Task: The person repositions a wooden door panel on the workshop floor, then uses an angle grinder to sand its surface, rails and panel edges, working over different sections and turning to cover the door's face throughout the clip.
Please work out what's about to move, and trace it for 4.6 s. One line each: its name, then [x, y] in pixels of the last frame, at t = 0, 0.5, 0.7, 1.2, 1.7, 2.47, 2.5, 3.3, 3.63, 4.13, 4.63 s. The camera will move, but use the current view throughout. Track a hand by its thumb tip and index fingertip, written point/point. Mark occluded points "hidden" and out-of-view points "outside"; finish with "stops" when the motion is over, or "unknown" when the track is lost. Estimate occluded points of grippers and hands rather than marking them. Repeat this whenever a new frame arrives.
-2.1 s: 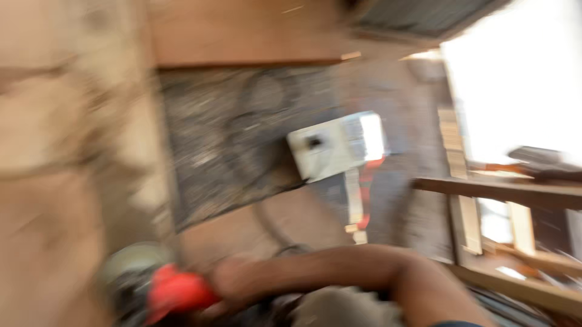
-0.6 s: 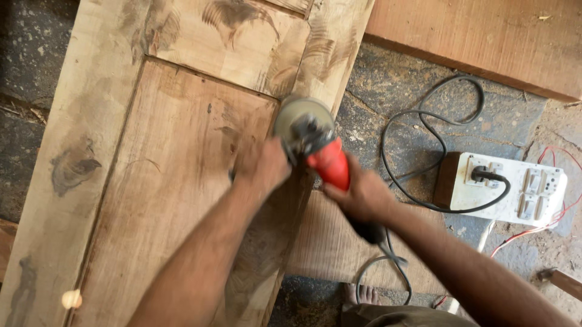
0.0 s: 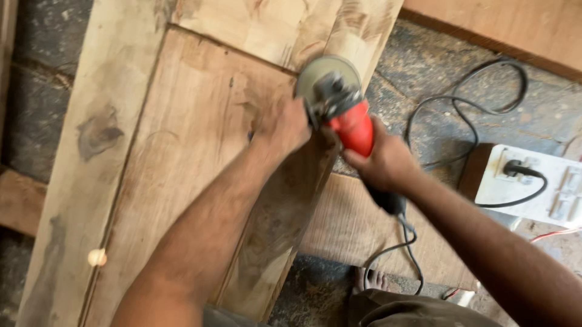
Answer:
red and black angle grinder: [347, 118] [311, 223] [363, 161] [359, 162] [356, 184] [290, 226] [285, 240] [304, 254] [304, 191] [384, 28] [372, 66]
left hand: [300, 119]/[298, 112] [287, 236]/[276, 227] [313, 158]/[312, 152] [307, 165]/[304, 158] [311, 189]/[305, 183] [270, 239]/[257, 228] [267, 256]/[253, 244] [294, 279]/[285, 279] [279, 205]/[267, 202] [335, 25]/[327, 36] unknown
right hand: [348, 157]/[372, 121] [326, 257]/[335, 208] [358, 195]/[383, 161] [358, 197]/[382, 158] [357, 220]/[378, 175] [309, 260]/[311, 208] [305, 274]/[302, 221] [335, 282]/[312, 232] [323, 225]/[314, 170] [371, 61]/outside [359, 91]/[380, 40]

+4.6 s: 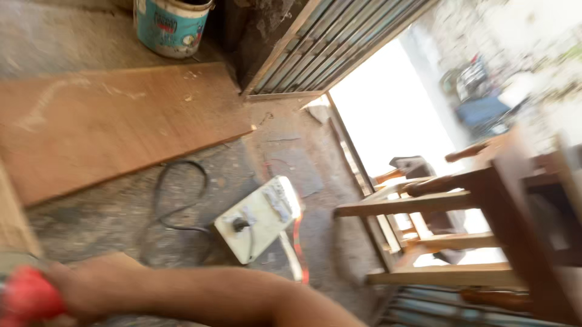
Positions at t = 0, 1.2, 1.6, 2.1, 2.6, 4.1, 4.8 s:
red and black angle grinder: [23, 295] [105, 246] [101, 234] [34, 205] [38, 244] outside [13, 225]
right hand: outside/[13, 264] [119, 276]/[136, 227] [113, 266]/[134, 218] [49, 238]/[68, 194] [53, 277]/[69, 225] outside [49, 245]/[40, 200]

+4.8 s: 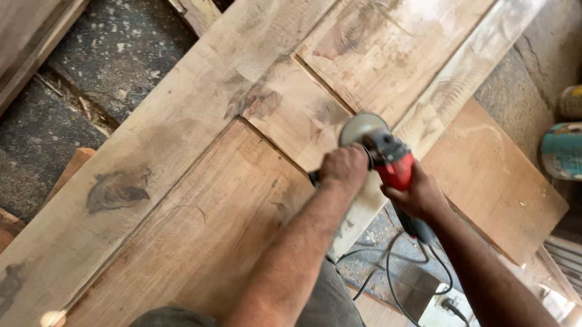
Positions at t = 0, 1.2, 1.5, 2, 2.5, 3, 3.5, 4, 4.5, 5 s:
red and black angle grinder: [392, 165] [412, 199] [374, 138] [423, 214] [253, 120] [189, 158] [334, 91] [104, 201] [217, 95] [249, 132]
left hand: [356, 160]/[350, 155] [379, 185]/[374, 181] [335, 141]/[328, 138] [392, 194]/[387, 190] [214, 135]/[212, 138] [158, 178]/[149, 178] [290, 96]/[288, 92] [92, 219]/[82, 218] [173, 110]/[172, 110] [211, 151]/[210, 149]
right hand: [385, 188]/[404, 164] [400, 220]/[418, 198] [373, 170]/[389, 141] [405, 229]/[423, 209] [258, 155]/[275, 123] [201, 192]/[208, 145] [324, 117]/[340, 94] [127, 227]/[133, 183] [224, 129]/[239, 94] [256, 164]/[267, 130]

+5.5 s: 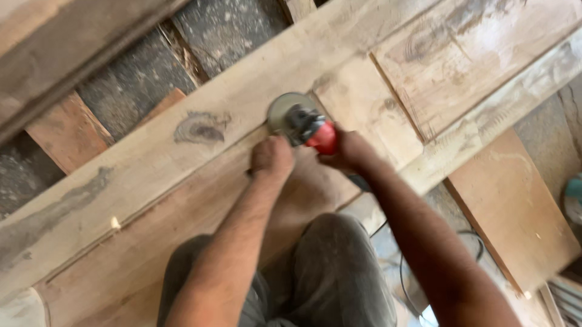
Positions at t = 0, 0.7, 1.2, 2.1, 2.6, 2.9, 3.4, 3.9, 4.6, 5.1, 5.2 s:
red and black angle grinder: [316, 134] [347, 145] [335, 204] [228, 255] [174, 242] [286, 164] [401, 188] [421, 177] [363, 65] [410, 43] [361, 63]
left hand: [284, 144]/[281, 149] [317, 147]/[310, 144] [304, 208]/[301, 204] [209, 286]/[207, 282] [161, 268]/[158, 268] [250, 174]/[247, 173] [367, 185]/[363, 179] [391, 160]/[388, 159] [332, 63]/[323, 62] [375, 32]/[374, 30] [330, 59]/[328, 52]
right hand: [321, 162]/[332, 130] [345, 170]/[357, 140] [340, 232]/[347, 199] [243, 280]/[243, 240] [196, 269]/[192, 229] [287, 193]/[302, 167] [397, 211]/[408, 187] [413, 195]/[428, 182] [361, 84]/[377, 65] [398, 58]/[418, 47] [362, 82]/[382, 67]

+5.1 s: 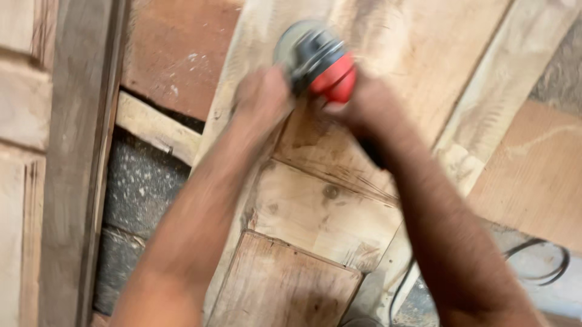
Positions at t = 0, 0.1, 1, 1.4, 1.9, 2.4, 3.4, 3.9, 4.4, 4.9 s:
red and black angle grinder: [329, 74] [289, 130] [385, 70] [342, 172] [421, 144] [481, 168] [524, 119] [383, 195] [238, 153] [321, 78]
left hand: [282, 89]/[282, 84] [256, 147]/[252, 138] [332, 74]/[332, 72] [301, 168]/[296, 163] [372, 137]/[369, 136] [434, 151]/[429, 150] [461, 106]/[460, 102] [331, 197]/[327, 188] [223, 178]/[215, 174] [278, 98]/[278, 94]
right hand: [322, 108]/[342, 71] [299, 160]/[315, 121] [375, 103]/[399, 73] [342, 199]/[366, 167] [414, 171]/[440, 143] [462, 194]/[486, 174] [496, 151]/[521, 133] [376, 218]/[399, 187] [255, 179]/[262, 142] [317, 112]/[332, 76]

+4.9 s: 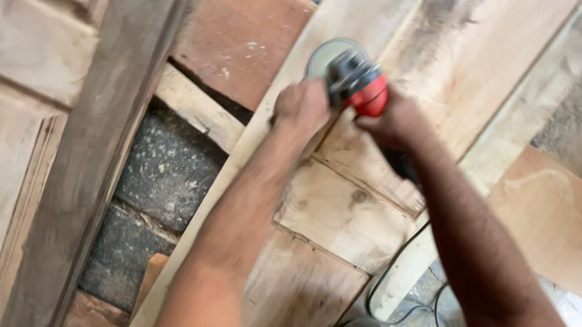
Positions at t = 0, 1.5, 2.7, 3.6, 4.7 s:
red and black angle grinder: [364, 91] [412, 109] [443, 175] [466, 100] [451, 121]
left hand: [318, 101]/[316, 97] [363, 105]/[360, 102] [318, 149]/[300, 130] [238, 146]/[233, 157] [223, 135]/[218, 146]
right hand: [357, 122]/[374, 91] [404, 136]/[427, 117] [425, 195]/[451, 181] [441, 109]/[461, 104] [437, 141]/[465, 123]

